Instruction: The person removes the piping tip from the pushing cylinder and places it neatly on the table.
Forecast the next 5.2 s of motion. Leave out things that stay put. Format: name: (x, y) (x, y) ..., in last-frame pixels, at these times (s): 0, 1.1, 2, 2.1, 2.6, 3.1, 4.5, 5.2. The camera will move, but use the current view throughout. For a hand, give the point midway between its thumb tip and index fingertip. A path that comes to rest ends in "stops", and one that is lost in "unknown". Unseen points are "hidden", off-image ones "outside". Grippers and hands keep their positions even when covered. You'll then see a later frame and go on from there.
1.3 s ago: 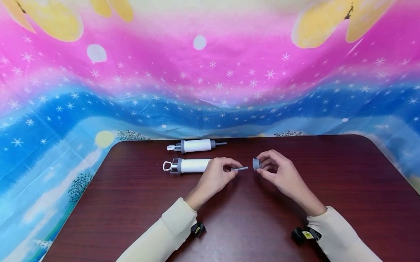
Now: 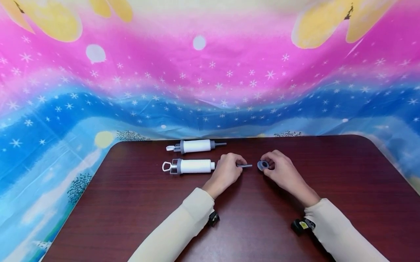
left hand: (247, 166) (250, 166) (253, 166) (253, 166) (253, 167) (254, 167) (247, 174) (218, 167)
right hand: (266, 165) (269, 165) (269, 165) (269, 165) (269, 165) (268, 165) (267, 161) (254, 157)

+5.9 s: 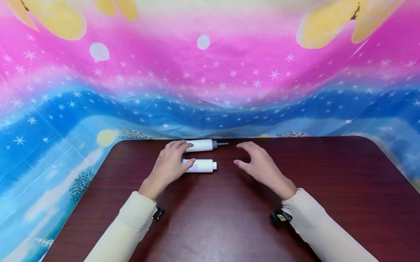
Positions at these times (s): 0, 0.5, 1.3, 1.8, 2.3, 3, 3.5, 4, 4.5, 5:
white pushing cylinder with plunger: (198, 145) (198, 145) (199, 145) (198, 145) (198, 148) (198, 147) (199, 146) (202, 149) (208, 155) (213, 159)
gray screw ring: (215, 145) (215, 145) (215, 145) (215, 144) (215, 145) (215, 145) (218, 145) (222, 147) (230, 153) (235, 156)
left hand: (196, 153) (196, 146) (201, 142) (201, 143) (200, 146) (200, 146) (201, 146) (205, 150) (212, 157) (218, 160)
right hand: (238, 153) (226, 151) (217, 147) (212, 145) (211, 145) (210, 146) (212, 145) (217, 148) (224, 154) (229, 158)

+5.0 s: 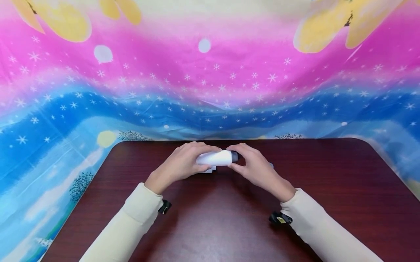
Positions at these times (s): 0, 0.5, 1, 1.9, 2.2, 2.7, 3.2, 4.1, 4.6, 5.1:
white pushing cylinder with plunger: (213, 159) (215, 161) (216, 164) (219, 167) (219, 168) stops
gray screw ring: (234, 156) (237, 159) (240, 162) (244, 166) (244, 167) stops
gray long piping tip: hidden hidden (248, 162) (254, 167) (255, 168) stops
left hand: (218, 160) (220, 163) (222, 166) (224, 171) (224, 171) stops
right hand: (229, 158) (233, 161) (236, 164) (243, 167) (243, 169) stops

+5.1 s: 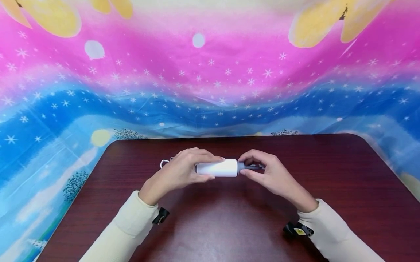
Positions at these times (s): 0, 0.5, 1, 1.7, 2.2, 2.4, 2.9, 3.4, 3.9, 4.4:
white pushing cylinder with plunger: (215, 168) (216, 168) (216, 168) (216, 168) (216, 168) (216, 168) (215, 168) (212, 168) (202, 173) (192, 181)
left hand: (221, 171) (221, 171) (222, 171) (222, 172) (222, 171) (222, 171) (220, 170) (217, 171) (207, 174) (196, 180)

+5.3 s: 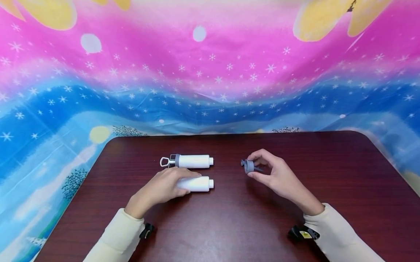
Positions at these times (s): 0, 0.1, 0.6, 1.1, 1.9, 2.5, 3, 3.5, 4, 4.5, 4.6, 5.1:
white pushing cylinder with plunger: (192, 184) (192, 184) (192, 184) (192, 183) (183, 184) stops
left hand: (196, 184) (196, 184) (197, 184) (195, 184) (197, 182) (204, 181) (211, 176) (228, 173) (239, 172) (246, 172) stops

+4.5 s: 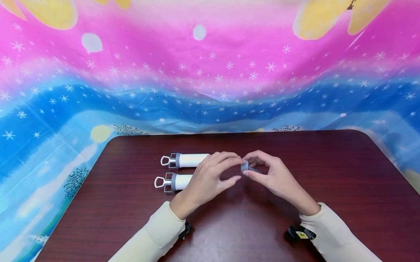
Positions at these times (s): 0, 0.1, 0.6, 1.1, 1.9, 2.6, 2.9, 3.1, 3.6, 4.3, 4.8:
gray long piping tip: (254, 170) (253, 170) hidden hidden (249, 169) (248, 169) (248, 168) (247, 168) (246, 168) (247, 170) (234, 170)

